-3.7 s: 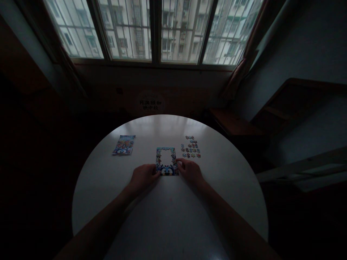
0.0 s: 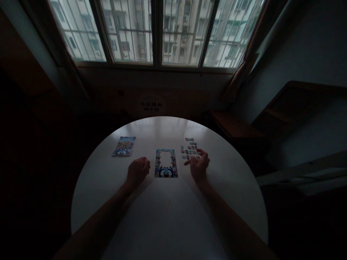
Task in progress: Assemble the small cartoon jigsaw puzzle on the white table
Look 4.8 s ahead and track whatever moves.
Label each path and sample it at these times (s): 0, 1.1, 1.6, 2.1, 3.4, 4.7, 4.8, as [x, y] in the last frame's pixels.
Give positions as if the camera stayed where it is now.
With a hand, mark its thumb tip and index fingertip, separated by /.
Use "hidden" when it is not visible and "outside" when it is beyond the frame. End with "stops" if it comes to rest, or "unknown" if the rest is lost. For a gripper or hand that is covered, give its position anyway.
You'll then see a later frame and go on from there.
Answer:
left hand: [147, 160]/[148, 173] [144, 163]/[147, 155] [148, 161]/[150, 160] [147, 163]/[150, 151] [154, 169]/[152, 164] stops

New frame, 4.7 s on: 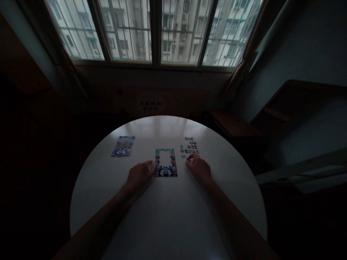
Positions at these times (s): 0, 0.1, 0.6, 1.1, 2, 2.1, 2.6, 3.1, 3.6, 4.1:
small jigsaw puzzle piece: [188, 158] [187, 158] [187, 159] [187, 160] [174, 161] [171, 163] [167, 170] [168, 171] [166, 167] [165, 167]
left hand: [154, 168]/[153, 164] [154, 168]/[153, 164] [154, 168]/[152, 163] [154, 168]/[152, 163] [158, 167]/[159, 162] [160, 168]/[163, 163] [165, 174]/[167, 174] [165, 175]/[166, 175] [162, 169]/[163, 170] [162, 169]/[163, 170]
right hand: [188, 161]/[189, 160] [188, 161]/[189, 160] [188, 162]/[189, 160] [189, 162]/[190, 162] [176, 163]/[176, 162] [174, 165]/[174, 164] [170, 173]/[171, 171] [170, 174]/[172, 171] [171, 169]/[172, 168] [170, 170]/[170, 168]

